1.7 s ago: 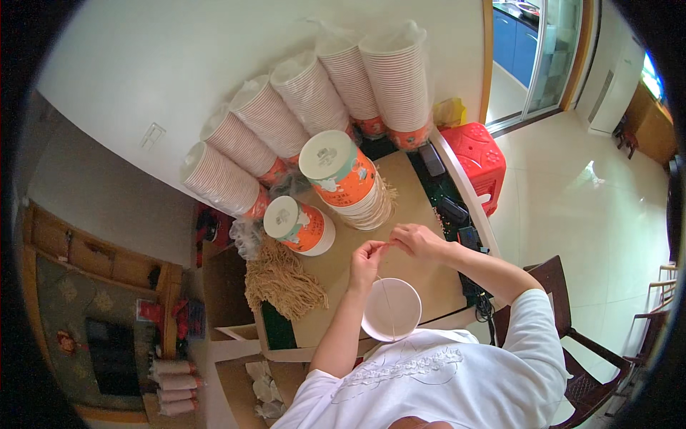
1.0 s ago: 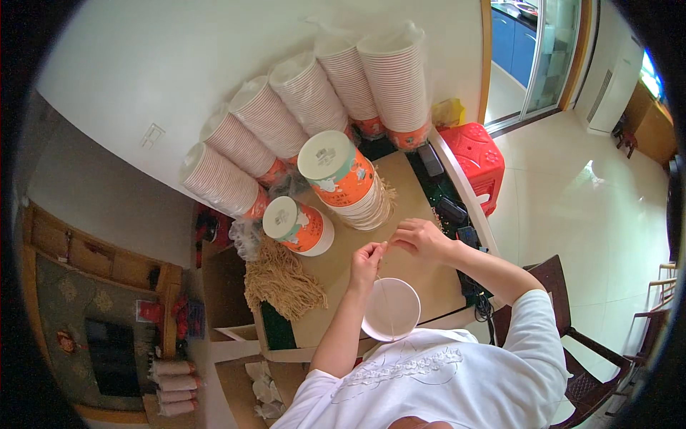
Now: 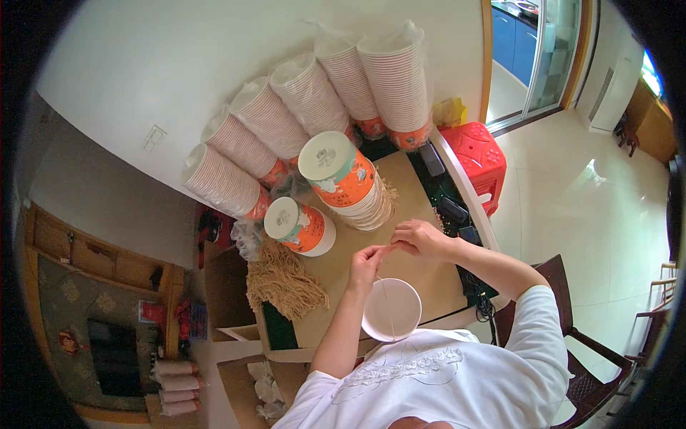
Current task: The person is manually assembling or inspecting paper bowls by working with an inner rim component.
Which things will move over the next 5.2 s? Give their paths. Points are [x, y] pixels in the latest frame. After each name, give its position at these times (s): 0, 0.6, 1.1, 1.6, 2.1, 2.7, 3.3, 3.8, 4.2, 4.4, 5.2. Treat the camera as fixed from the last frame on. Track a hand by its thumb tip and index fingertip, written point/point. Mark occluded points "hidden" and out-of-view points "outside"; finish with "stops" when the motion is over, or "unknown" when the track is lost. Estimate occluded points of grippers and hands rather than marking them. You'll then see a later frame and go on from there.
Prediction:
left hand: [384, 248]/[389, 250] [388, 249]/[388, 248] [384, 248]/[385, 249] [378, 288]/[382, 292] [349, 302]/[356, 306] [377, 294]/[375, 282] [371, 283]/[371, 289] [368, 276]/[371, 281] [369, 282]/[367, 285] [372, 285]/[371, 282] [364, 288]/[361, 288]
right hand: [398, 248]/[398, 245] [391, 244]/[397, 245] [395, 240]/[396, 237] [393, 259]/[396, 257] [391, 281]/[392, 278] [388, 285]/[388, 283] [380, 278]/[382, 276] [382, 275]/[384, 273] stops

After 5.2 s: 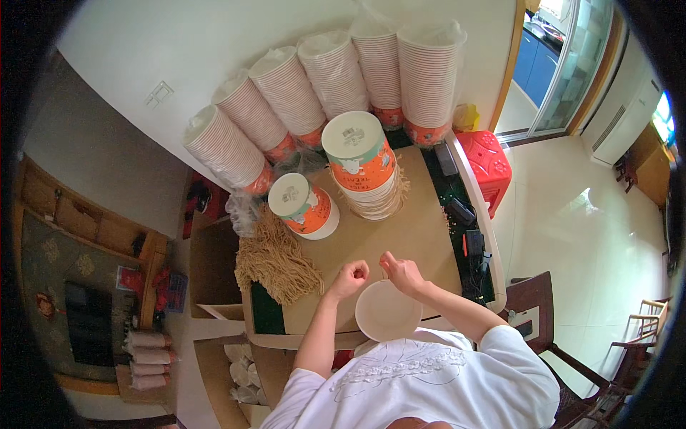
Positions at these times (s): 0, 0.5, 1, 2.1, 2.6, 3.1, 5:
left hand: [366, 278]/[364, 277] [374, 276]/[380, 274] [375, 273]/[378, 274] [373, 272]/[377, 271] [376, 273]/[377, 271] [377, 275]/[377, 272] [365, 269]/[367, 268]

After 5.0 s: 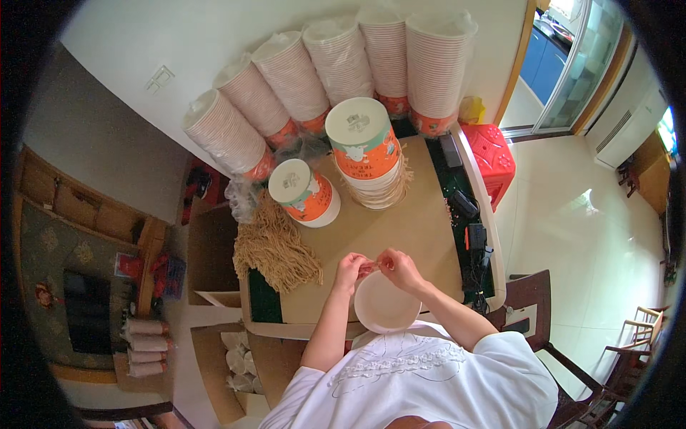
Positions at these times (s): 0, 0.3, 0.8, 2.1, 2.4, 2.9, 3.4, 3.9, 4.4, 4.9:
left hand: [366, 259]/[367, 258] [375, 264]/[377, 258] [373, 264]/[374, 263] [377, 263]/[379, 262] [377, 263]/[379, 261] [371, 262]/[370, 252] [375, 262]/[376, 262] [367, 259]/[369, 260] [368, 283]/[364, 282] [379, 259]/[378, 260]

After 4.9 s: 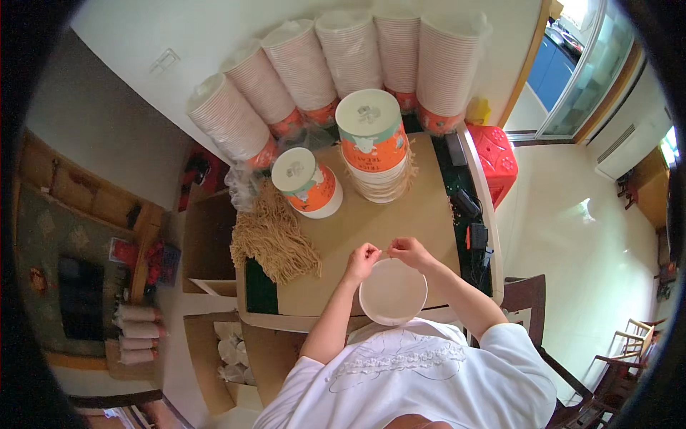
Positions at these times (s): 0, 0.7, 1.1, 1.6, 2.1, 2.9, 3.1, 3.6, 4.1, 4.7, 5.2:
orange printed paper bucket: [392, 292] [395, 295] [395, 296] [393, 296] [394, 295] [392, 295] [392, 296] [391, 291] [385, 295] [396, 247] [375, 94]
left hand: [380, 253]/[379, 255] [383, 253]/[380, 255] [381, 253]/[377, 256] [383, 255]/[382, 257] [383, 262]/[383, 265] [384, 256]/[383, 258] [383, 257]/[382, 258] [374, 258]/[371, 256] [366, 272]/[363, 269] [370, 277]/[367, 264] [348, 269]/[344, 263]
right hand: [390, 251]/[390, 255] [387, 257]/[390, 263] [392, 262]/[393, 268] [392, 254]/[393, 260] [395, 257]/[395, 261] [387, 256]/[389, 263] [387, 259]/[389, 265] [406, 259]/[408, 265] [403, 271]/[404, 274] [432, 231]/[417, 201] [441, 102]/[426, 73]

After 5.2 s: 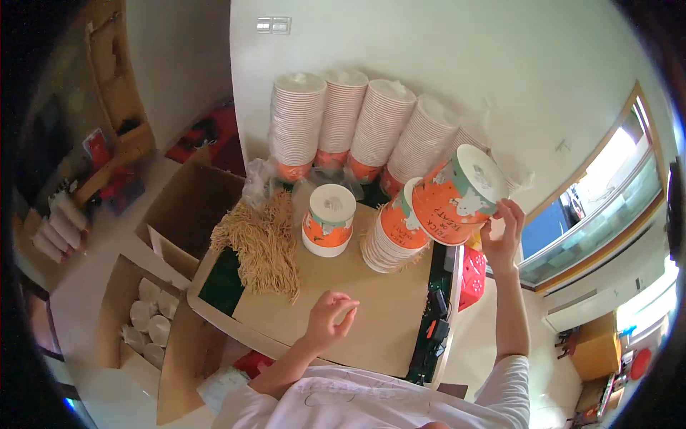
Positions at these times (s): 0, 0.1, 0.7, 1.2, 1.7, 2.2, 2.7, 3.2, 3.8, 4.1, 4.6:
orange printed paper bucket: [457, 195] [449, 195] [424, 204] [415, 211] stops
orange printed paper bucket: [330, 216] [330, 216] [330, 216] [330, 216] [330, 216] [330, 216] [330, 216] [326, 228] [330, 218] [325, 224] [344, 281]
left hand: [354, 311]/[355, 305] [345, 312]/[347, 307] [340, 315]/[341, 311] [338, 317]/[338, 314] [347, 327]/[348, 323] [340, 334]/[342, 331] [310, 282]/[308, 278] [295, 236]/[295, 235] [297, 227]/[297, 228] [294, 217]/[294, 215] [277, 276]/[275, 276]
right hand: [491, 224]/[500, 204] [483, 220]/[490, 202] [447, 226]/[448, 209] [434, 235]/[437, 217] [459, 238]/[462, 222] [431, 253]/[432, 241] [367, 274]/[365, 273] [345, 254]/[343, 253] [352, 241]/[349, 243] [356, 236]/[354, 234] [380, 303]/[374, 301]

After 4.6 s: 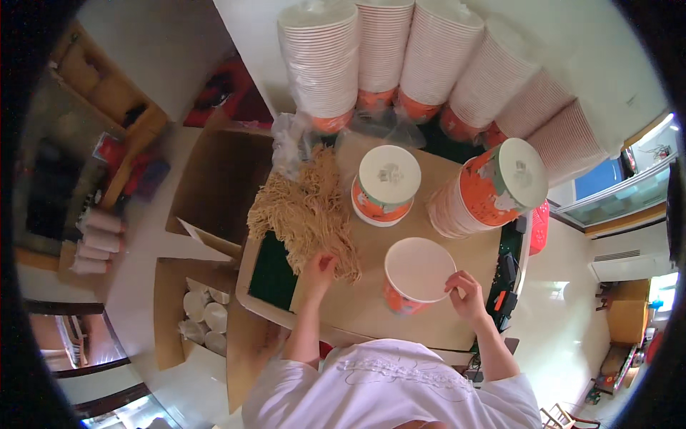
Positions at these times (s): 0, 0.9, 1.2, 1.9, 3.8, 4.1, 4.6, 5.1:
orange printed paper bucket: [417, 275] [433, 284] [433, 284] [434, 283] [432, 326] stops
piece of tan twine: hidden [378, 314] [380, 322] [423, 318] [421, 343] [419, 347] [424, 338] [424, 338]
left hand: [334, 258]/[332, 257] [368, 302]/[364, 301] [384, 329]/[380, 328] [396, 343]/[392, 342] [418, 344]/[413, 344] [419, 345]/[407, 346] [418, 350]/[425, 336] [421, 340]/[423, 338]
right hand: [455, 290]/[449, 290] [400, 315]/[392, 312] [386, 319]/[378, 319] [454, 297]/[444, 302] [418, 347]/[422, 344] [414, 349]/[419, 345] [427, 340]/[425, 340] [425, 339]/[427, 338]

